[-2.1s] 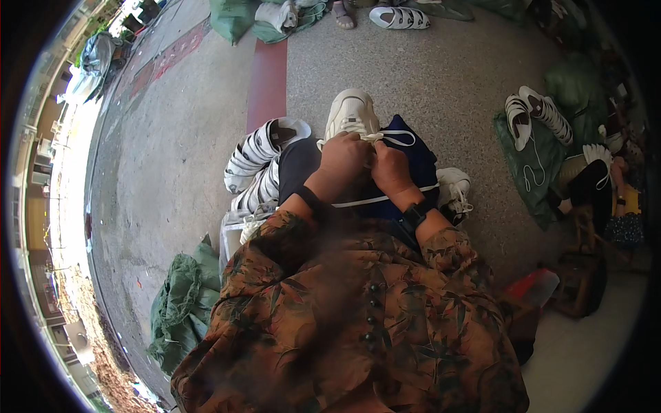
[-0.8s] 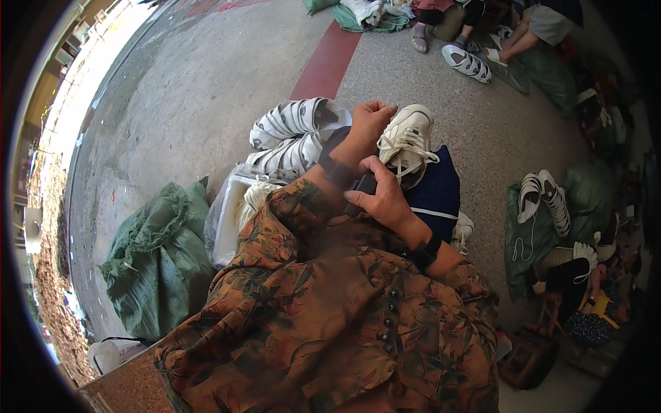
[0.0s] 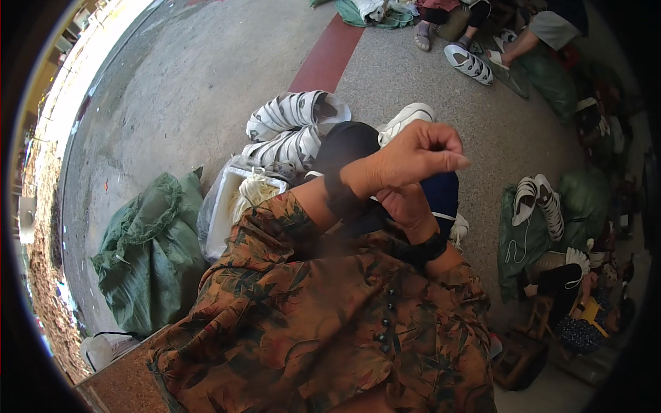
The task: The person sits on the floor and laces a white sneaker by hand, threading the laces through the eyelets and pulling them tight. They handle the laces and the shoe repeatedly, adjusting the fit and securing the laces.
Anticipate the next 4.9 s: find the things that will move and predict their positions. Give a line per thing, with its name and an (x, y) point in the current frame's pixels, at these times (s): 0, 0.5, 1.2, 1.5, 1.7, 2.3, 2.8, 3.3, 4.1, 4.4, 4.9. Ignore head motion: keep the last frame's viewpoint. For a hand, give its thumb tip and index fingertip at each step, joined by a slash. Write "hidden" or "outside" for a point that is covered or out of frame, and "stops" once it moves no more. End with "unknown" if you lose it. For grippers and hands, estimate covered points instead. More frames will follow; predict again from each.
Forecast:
white sneaker upper with tied lace: (409, 119) (409, 119) (409, 119) (409, 119) (409, 119) (409, 119) (409, 119) (409, 119) (409, 119) (409, 119) (415, 144)
left hand: (465, 162)/(452, 168) (442, 279)/(442, 275) (490, 241)/(476, 237) (411, 92)/(409, 103) (377, 81)/(375, 91) (410, 107)/(404, 118) (379, 87)/(379, 100) (350, 78)/(354, 90) (349, 84)/(354, 95) (363, 84)/(365, 98) (384, 145)/(381, 151)
right hand: (396, 167)/(379, 158) (359, 208)/(357, 216) (339, 198)/(339, 202) (355, 187)/(342, 184) (367, 187)/(347, 187) (353, 194)/(343, 197) (348, 217)/(338, 199) (339, 200)/(332, 194) (337, 201)/(333, 201) (335, 210)/(325, 200) (414, 186)/(418, 180)

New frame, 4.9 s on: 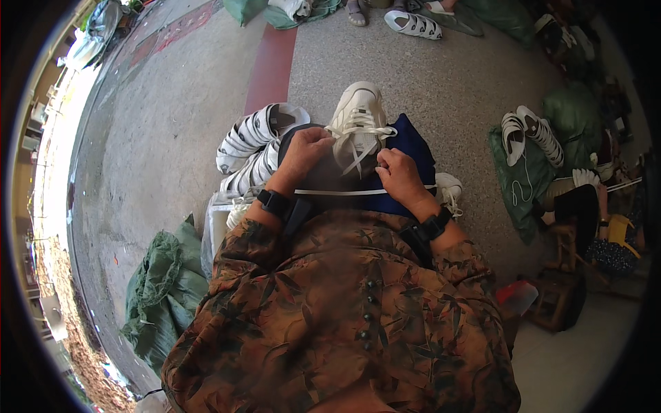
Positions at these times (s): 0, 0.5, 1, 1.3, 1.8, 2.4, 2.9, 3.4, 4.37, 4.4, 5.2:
white sneaker upper with tied lace: (359, 127) (359, 121) (360, 122) (360, 122) (421, 115) (358, 122) (439, 110) (438, 108) (373, 136) (374, 137) hidden
stack of white sneaker uppers: hidden hidden hidden hidden (354, 124) (353, 124) (352, 125) (356, 116) (342, 96) (345, 98) (357, 123)
left hand: (334, 139)/(333, 145) (351, 166)/(347, 161) (346, 152)/(344, 141) (340, 149)/(335, 139) (359, 170)/(364, 159) (320, 131)/(320, 128) (357, 158)/(363, 148) (347, 152)/(349, 139) (337, 136)/(332, 109) (341, 140)/(339, 112) (365, 158)/(372, 145)
right hand: (380, 168)/(381, 161) (370, 162)/(369, 160) (377, 167)/(376, 158) (364, 172)/(359, 167) (420, 138)/(427, 122) (359, 168)/(353, 163) (444, 130)/(455, 113) (437, 133)/(444, 114) (355, 158)/(349, 148) (355, 159)/(349, 149) (375, 148)/(384, 126)

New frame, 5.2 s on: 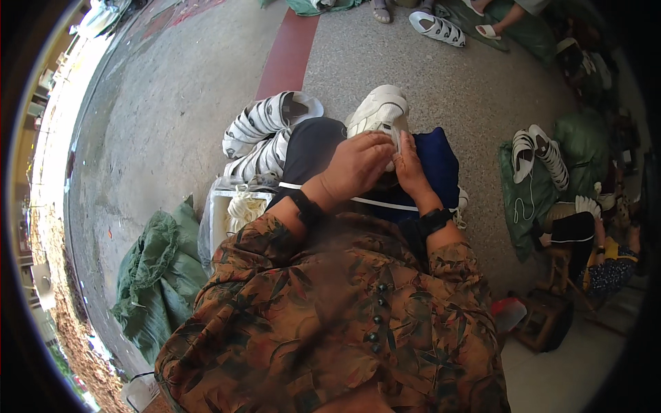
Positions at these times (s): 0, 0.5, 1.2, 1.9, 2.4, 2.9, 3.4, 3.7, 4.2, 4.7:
flat white shoelace: (377, 203) (377, 203) (387, 188) (361, 157) (371, 125) (371, 132) (371, 132) (374, 130) stops
left hand: (384, 164)/(393, 152) (368, 148)/(375, 126) (388, 199)/(385, 199) (358, 141)/(356, 124) (371, 127)/(375, 127) (369, 133)/(370, 134) (365, 137)/(363, 134) (366, 133)/(363, 132) (369, 128)/(369, 129) (372, 128)/(371, 126)
right hand: (392, 153)/(403, 131) (383, 155)/(398, 131) (398, 189)/(398, 188) (374, 158)/(376, 158) (373, 127)/(377, 131) (382, 138)/(391, 132) (381, 133)/(386, 128) (382, 129)/(387, 127) (382, 129)/(386, 125) (380, 132)/(381, 125)

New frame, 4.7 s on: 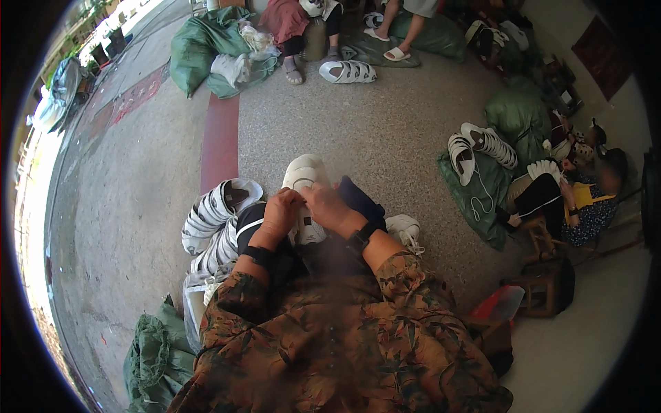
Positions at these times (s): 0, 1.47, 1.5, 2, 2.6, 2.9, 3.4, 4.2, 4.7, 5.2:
flat white shoelace: (302, 198) (319, 198) (321, 198) (315, 201) (311, 199) (311, 200) (306, 202) (306, 203) (303, 197) (278, 207)
left hand: (300, 201)/(299, 200) (233, 218)/(233, 218) (223, 220)/(223, 221) (164, 267)/(164, 268) (161, 321)/(161, 324) (167, 313)/(166, 319) (275, 235)/(273, 238) (299, 213)/(295, 210) (304, 209)/(303, 208) (321, 208)/(323, 203)
right hand: (308, 203)/(306, 196) (425, 181)/(425, 184) (448, 180)/(450, 184) (495, 224)/(497, 225) (472, 199)/(470, 201) (512, 215)/(511, 219) (325, 201)/(327, 203) (323, 194)/(322, 192) (325, 186)/(331, 187) (327, 201)/(327, 195)

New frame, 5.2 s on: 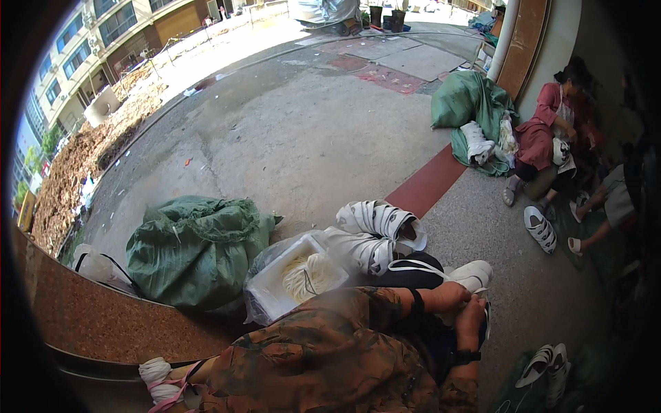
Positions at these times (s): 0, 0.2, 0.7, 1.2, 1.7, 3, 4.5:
flat white shoelace: (439, 273) (436, 270) (437, 273) (456, 284) (458, 287) (462, 281) (469, 296)
left hand: (461, 303)/(465, 301) (463, 301)/(463, 298) (461, 312)/(460, 311) (447, 263)/(448, 266) (456, 281)/(458, 280) (450, 287)/(447, 285) (451, 323)/(457, 323)
right hand: (467, 302)/(470, 299) (469, 296)/(470, 298) (471, 302)/(472, 305) (456, 299)/(459, 297) (454, 299)/(461, 289) (457, 288)/(459, 289) (491, 310)/(492, 305)

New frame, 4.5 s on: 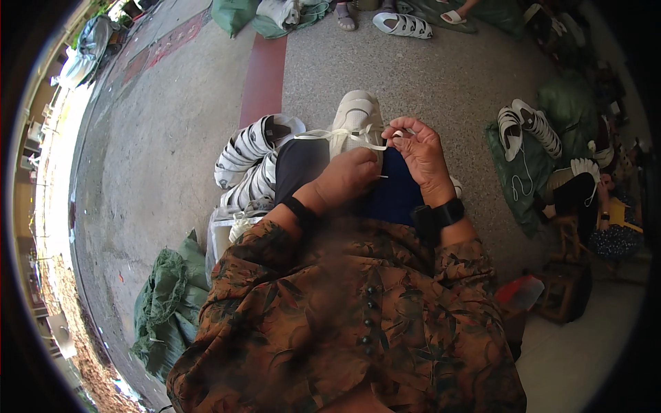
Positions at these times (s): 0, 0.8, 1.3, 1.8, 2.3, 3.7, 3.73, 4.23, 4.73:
flat white shoelace: (362, 139) (362, 133) (362, 140) (463, 138) (490, 166) (481, 161) (483, 159) (434, 104) (340, 179)
left hand: (374, 177)/(377, 173) (359, 136)/(362, 134) (353, 146)/(352, 139) (365, 170)/(371, 161) (345, 128)/(336, 128) (352, 134)/(352, 136) (350, 132)/(352, 135) (374, 167)/(377, 158) (375, 189)/(369, 185)
right hand: (397, 132)/(394, 127) (361, 140)/(355, 144) (364, 134)/(364, 141) unknown

